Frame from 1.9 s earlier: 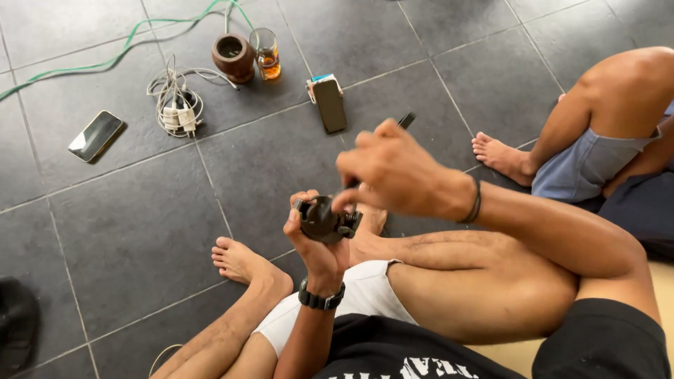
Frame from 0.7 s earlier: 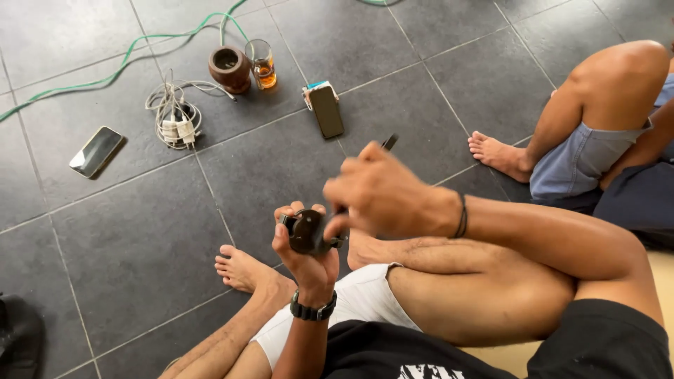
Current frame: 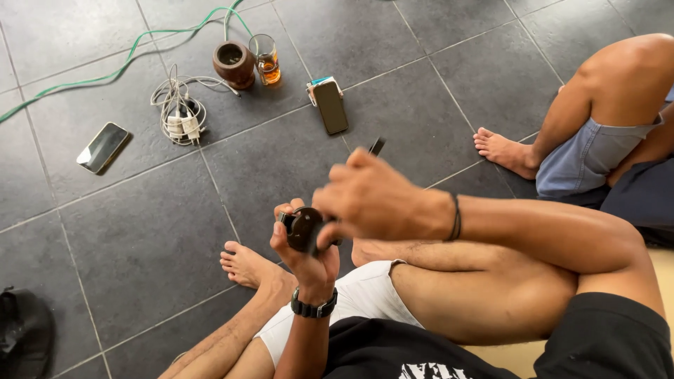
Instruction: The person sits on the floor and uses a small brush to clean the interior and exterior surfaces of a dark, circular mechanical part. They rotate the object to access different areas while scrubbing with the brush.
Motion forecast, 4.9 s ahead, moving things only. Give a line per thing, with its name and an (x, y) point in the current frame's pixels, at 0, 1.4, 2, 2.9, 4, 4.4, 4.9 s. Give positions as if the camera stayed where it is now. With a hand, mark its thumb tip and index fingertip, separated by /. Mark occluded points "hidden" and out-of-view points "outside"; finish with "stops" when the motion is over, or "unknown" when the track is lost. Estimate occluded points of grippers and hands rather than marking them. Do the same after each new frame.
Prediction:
small black cleaning brush: (348, 195) (349, 169) (349, 170) (334, 200) (336, 181) (340, 177) (340, 168)
left hand: (274, 224)/(289, 216) (279, 218)/(296, 209) (276, 222)/(292, 214) (276, 226)/(296, 219) (266, 224)/(289, 214) (263, 222)/(284, 213) (261, 219)/(283, 210)
right hand: (319, 248)/(331, 210) (316, 220)/(335, 187) (318, 219)/(339, 187) (301, 253)/(328, 217) (302, 232)/(327, 200) (306, 228)/(329, 198) (310, 211)/(333, 179)

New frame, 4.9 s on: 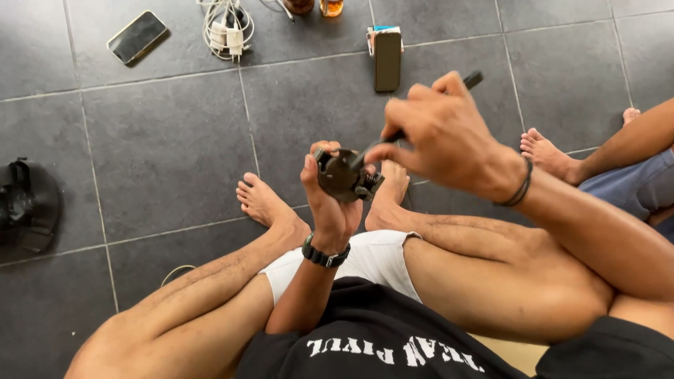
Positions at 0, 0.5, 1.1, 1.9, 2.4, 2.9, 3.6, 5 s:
dark circular mechanical part with spring: (344, 176) (343, 175) (341, 168) (355, 174) (348, 150) (348, 157) (349, 162) (355, 162)
small black cleaning brush: (409, 124) (400, 125) (416, 106) (403, 166) (401, 159) (396, 170) (400, 176) (406, 172)
left hand: (309, 157)/(332, 154) (306, 158)/(331, 154) (309, 159)/(335, 134) (336, 152)/(377, 169) (301, 165)/(330, 123) (315, 160)/(335, 129) (315, 164)/(336, 132) (319, 162)/(340, 131)
right hand: (363, 162)/(395, 135) (353, 166)/(383, 137) (379, 118)/(402, 112) (394, 177)/(344, 136) (356, 180)/(347, 116) (351, 185)/(343, 131) (357, 191)/(341, 136) (366, 194)/(346, 138)

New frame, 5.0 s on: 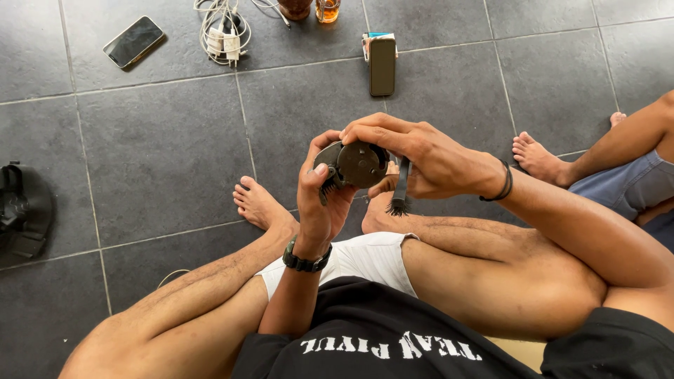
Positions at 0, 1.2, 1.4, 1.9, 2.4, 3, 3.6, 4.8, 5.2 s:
dark circular mechanical part with spring: (355, 165) (358, 177) (358, 176) (352, 175) (358, 168) (379, 155) (357, 155) (349, 160) (349, 161)
small black cleaning brush: (404, 175) (404, 183) (407, 182) (400, 187) (406, 187) (427, 177) (438, 131) (411, 135) (418, 123)
left hand: (319, 165)/(340, 135) (323, 166)/(350, 142) (324, 165)/(350, 141) (317, 168)/(344, 140) (320, 168)/(342, 133) (344, 162)/(358, 129) (330, 167)/(337, 127) (329, 170)/(334, 138) (337, 179)/(331, 140)
right hand: (366, 196)/(346, 141) (374, 207)/(342, 159) (375, 211)/(342, 157) (364, 208)/(339, 157) (363, 194)/(352, 140) (380, 185)/(384, 124) (404, 182)/(412, 113) (393, 158)/(397, 132) (375, 151)/(411, 131)

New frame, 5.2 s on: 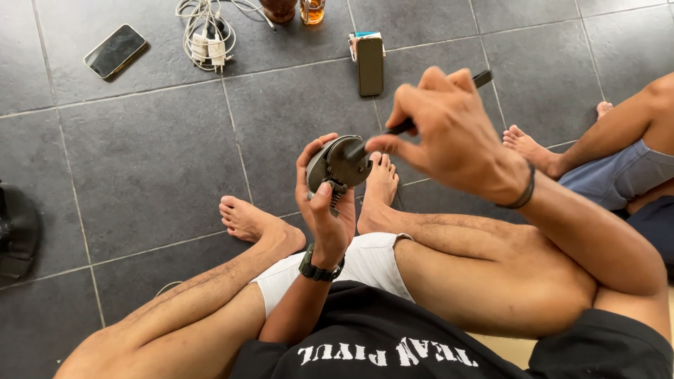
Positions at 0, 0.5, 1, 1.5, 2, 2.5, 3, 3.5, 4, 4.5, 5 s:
dark circular mechanical part with spring: (340, 165) (341, 170) (335, 171) (334, 183) (337, 182) (348, 163) (342, 166) (326, 176) stops
small black cleaning brush: (409, 123) (406, 112) (399, 120) (395, 142) (395, 139) (413, 123) (414, 109) (396, 121) (386, 126) (374, 141) (376, 130)
left hand: (329, 184)/(321, 144) (332, 187)/(324, 148) (325, 190)/(317, 149) (300, 187)/(319, 169) (313, 178)/(324, 147) (318, 158)/(336, 130) (316, 168)/(324, 137) (304, 179)/(310, 150) stops
right hand: (366, 153)/(401, 132) (363, 141)/(397, 119) (352, 155)/(385, 131) (353, 167)/(388, 151) (357, 158)/(382, 141) (363, 153)/(396, 130) (354, 153)/(392, 130) (339, 165)/(369, 137) (330, 169)/(362, 140) (330, 180)/(362, 151) (328, 175)/(360, 143)

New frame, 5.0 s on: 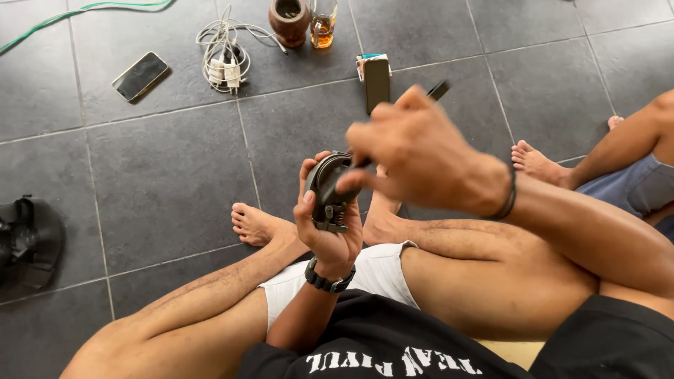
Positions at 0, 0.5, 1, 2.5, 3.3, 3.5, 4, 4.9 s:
small black cleaning brush: (381, 146) (396, 132) (395, 128) (387, 143) (379, 157) (387, 158) (396, 142) (380, 162)
right hand: (335, 188)/(366, 159) (346, 176)/(375, 150) (348, 166)/(384, 138) (338, 188)/(369, 159) (337, 202)/(368, 173) (343, 203)/(373, 177) (345, 179)/(376, 156) (335, 200)/(369, 173)

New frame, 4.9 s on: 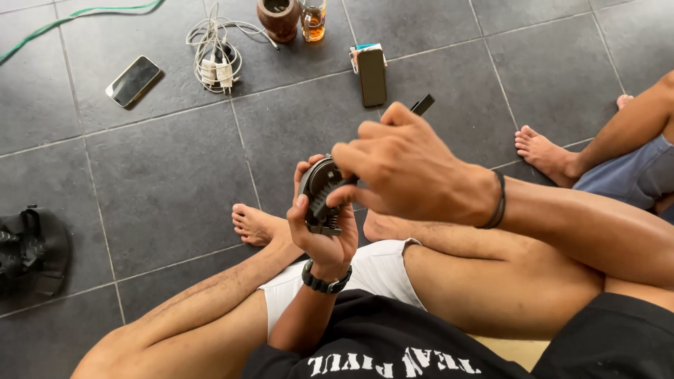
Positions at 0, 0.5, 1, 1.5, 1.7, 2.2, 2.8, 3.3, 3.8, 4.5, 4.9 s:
small black cleaning brush: (369, 161) (366, 162) (379, 144) (384, 136) (383, 130) (385, 130) (382, 133) (381, 126) (375, 130) (352, 169) (364, 141)
left hand: (301, 198)/(307, 167) (299, 197)/(303, 166) (304, 198)/(308, 168) (304, 199)/(309, 169) (304, 196)/(310, 167) (307, 199)/(311, 168) (301, 200)/(303, 169) (301, 200)/(303, 169) (299, 202)/(303, 169) (291, 207)/(296, 173) (289, 207)/(292, 174)
right hand: (325, 203)/(358, 173) (328, 207)/(358, 176) (333, 193)/(362, 164) (337, 183)/(367, 153) (341, 172)/(372, 140) (339, 171)/(370, 140) (337, 178)/(366, 146) (337, 167)/(370, 137) (330, 176)/(360, 145) (316, 215)/(349, 183) (320, 191)/(348, 158)

